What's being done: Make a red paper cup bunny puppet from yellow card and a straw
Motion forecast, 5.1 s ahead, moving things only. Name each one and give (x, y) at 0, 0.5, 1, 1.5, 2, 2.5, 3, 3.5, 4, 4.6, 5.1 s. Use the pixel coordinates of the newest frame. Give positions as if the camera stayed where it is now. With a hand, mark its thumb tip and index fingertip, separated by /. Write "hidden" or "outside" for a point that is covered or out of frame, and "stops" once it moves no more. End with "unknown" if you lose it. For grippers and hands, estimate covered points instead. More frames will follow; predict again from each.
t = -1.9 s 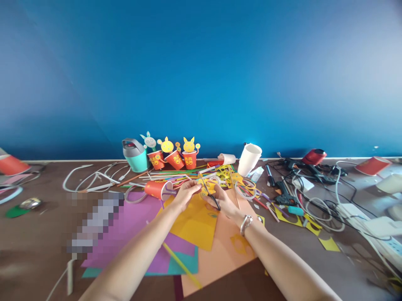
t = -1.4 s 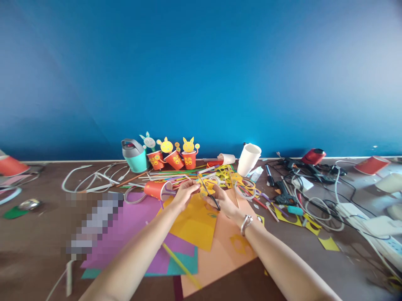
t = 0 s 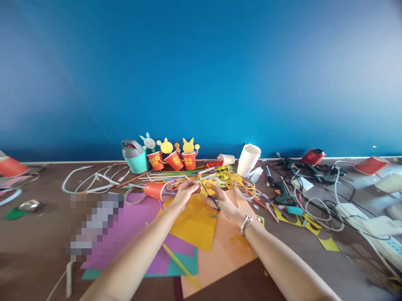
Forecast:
black-handled scissors: (209, 196) (209, 196) (210, 197) (210, 197) (214, 193) (223, 190) (223, 191) (227, 200) (225, 203) (223, 200) (221, 196)
yellow card bunny head: hidden hidden hidden hidden hidden (207, 194) (208, 192) (203, 181) stops
large yellow card sheet: (193, 222) (193, 222) (193, 222) (193, 222) (193, 222) (193, 222) (194, 221) (198, 214) (200, 214) stops
right hand: (204, 202)/(202, 189) (204, 202)/(202, 186) (205, 202)/(203, 185) (204, 201)/(201, 189) (206, 195)/(205, 189) (218, 194)/(217, 190) (222, 192)/(220, 190) (231, 207)/(227, 207) (226, 206)/(221, 209) (228, 206)/(223, 209) (224, 205)/(217, 207)

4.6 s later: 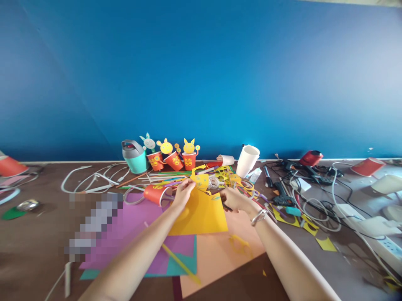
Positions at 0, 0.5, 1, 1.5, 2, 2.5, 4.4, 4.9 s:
black-handled scissors: (222, 201) (220, 197) (221, 196) (224, 182) (215, 191) (212, 194) hidden (212, 194)
left hand: (196, 183)/(194, 187) (197, 182)/(194, 188) (192, 179)/(190, 183) (202, 185)/(199, 185) (201, 183)/(197, 184) (203, 186)/(201, 186) stops
right hand: (227, 207)/(222, 209) (223, 206)/(216, 207) (221, 203)/(212, 201) (215, 183)/(218, 176) (205, 193)/(205, 190) (202, 194)/(206, 196) unknown

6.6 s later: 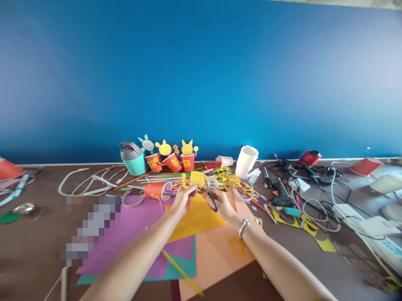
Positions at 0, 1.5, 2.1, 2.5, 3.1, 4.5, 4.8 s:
black-handled scissors: (210, 196) (210, 196) (209, 196) (209, 196) (217, 187) (210, 195) (210, 195)
left hand: (197, 185)/(193, 187) (199, 186)/(200, 188) (198, 185)/(196, 185) (196, 184)/(195, 186) (205, 192)/(205, 191) (201, 188)/(199, 191) (201, 188)/(198, 191)
right hand: (203, 199)/(205, 201) (202, 198)/(205, 202) (202, 198)/(207, 203) (201, 199)/(208, 204) (209, 189)/(213, 196) (202, 198)/(203, 199) (202, 197)/(204, 200)

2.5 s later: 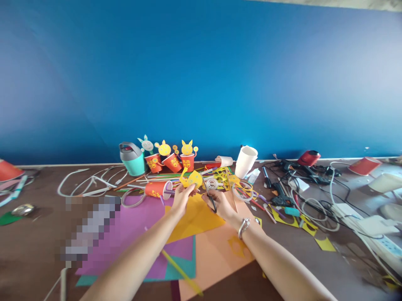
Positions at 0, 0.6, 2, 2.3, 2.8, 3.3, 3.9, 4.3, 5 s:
black-handled scissors: (209, 196) (217, 187) (210, 195) stops
yellow card bunny head: (194, 180) (203, 183) (199, 182) stops
left hand: (196, 184)/(194, 186) (205, 192)/(204, 191) (201, 188)/(199, 191) stops
right hand: (201, 199)/(208, 204) (209, 189)/(213, 196) (201, 198)/(203, 199) (202, 198)/(204, 200) stops

